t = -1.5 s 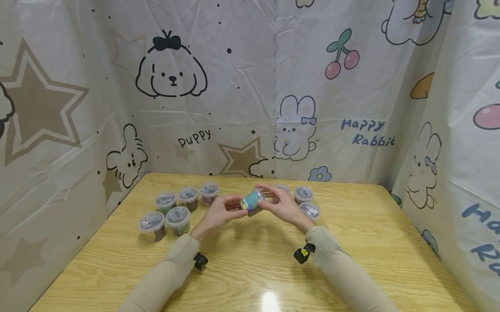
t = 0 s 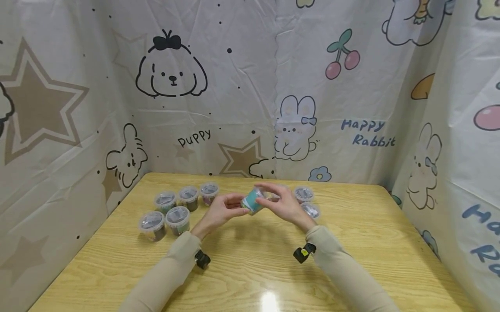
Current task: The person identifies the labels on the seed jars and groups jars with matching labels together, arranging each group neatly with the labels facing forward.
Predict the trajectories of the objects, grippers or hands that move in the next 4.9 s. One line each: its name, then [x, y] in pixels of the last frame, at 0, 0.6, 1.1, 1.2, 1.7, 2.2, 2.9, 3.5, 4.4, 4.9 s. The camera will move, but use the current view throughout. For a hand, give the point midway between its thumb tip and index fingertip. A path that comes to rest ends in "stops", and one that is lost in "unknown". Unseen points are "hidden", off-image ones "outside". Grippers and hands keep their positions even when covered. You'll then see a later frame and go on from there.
seed jar with teal label: [253, 201] [255, 200] [257, 198] [258, 198] [256, 198] [254, 195] [255, 194] [257, 197] [266, 208] [279, 216]
left hand: [248, 202] [250, 204] [250, 202] [250, 202] [251, 203] [251, 199] [251, 199] [248, 192] [261, 200] [274, 210]
right hand: [255, 191] [256, 191] [258, 190] [258, 191] [257, 193] [260, 191] [263, 192] [265, 195] [273, 204] [288, 212]

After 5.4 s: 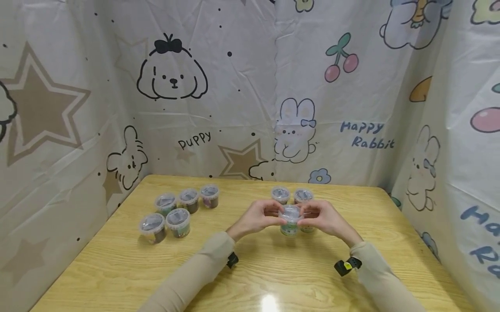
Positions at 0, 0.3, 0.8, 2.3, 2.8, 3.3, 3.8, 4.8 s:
seed jar with teal label: [290, 220] [295, 222] [301, 227] [313, 242] stops
left hand: [284, 216] [288, 220] [294, 225] [305, 240] [306, 237] [306, 238] [307, 238] [270, 217]
right hand: [297, 218] [303, 219] [309, 225] [322, 243] [323, 241] [324, 242] [324, 241] [304, 213]

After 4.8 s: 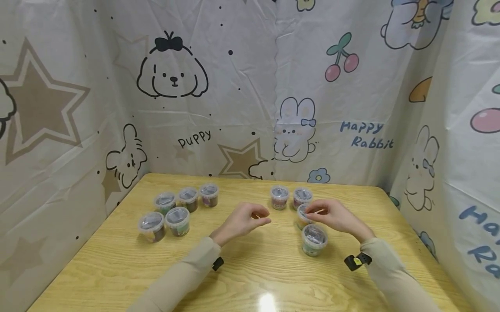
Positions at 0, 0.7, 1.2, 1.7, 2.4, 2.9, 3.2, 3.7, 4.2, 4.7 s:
seed jar with purple label: [209, 195] [209, 195] [209, 195] [209, 195] [211, 194] [216, 193] [220, 192] [229, 190] [239, 193] [248, 196]
left hand: [270, 216] [239, 204] [220, 196] [213, 192] [212, 194] [217, 197] [222, 196] [229, 193] [236, 193] [246, 196]
right hand: [303, 213] [275, 207] [248, 207] [229, 200] [220, 195] [225, 198] [225, 197] [234, 193] [243, 193] [253, 197]

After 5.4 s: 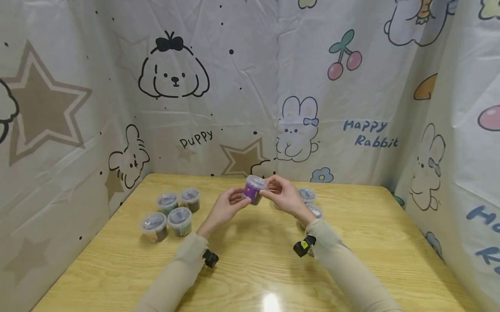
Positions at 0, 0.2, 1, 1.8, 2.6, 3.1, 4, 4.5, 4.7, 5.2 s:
left hand: [248, 192] [250, 193] [250, 196] [249, 195] [250, 195] [250, 196] [250, 194] [251, 192] [251, 187] [254, 183]

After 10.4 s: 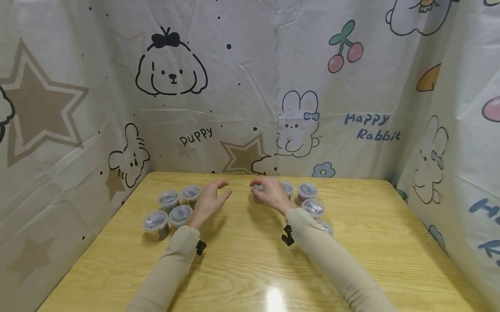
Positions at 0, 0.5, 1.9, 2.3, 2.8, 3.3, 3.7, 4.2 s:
jar of dark brown seeds: [191, 196] [191, 196] [191, 196] [191, 196] [194, 200] [194, 200] [197, 198] [207, 192]
left hand: [230, 186] [221, 188] [193, 193] [192, 194] [193, 199] [194, 200] [198, 199] [209, 194]
right hand: [250, 187] [246, 191] [232, 197] [216, 199] [202, 199] [203, 200] [206, 198] [213, 190]

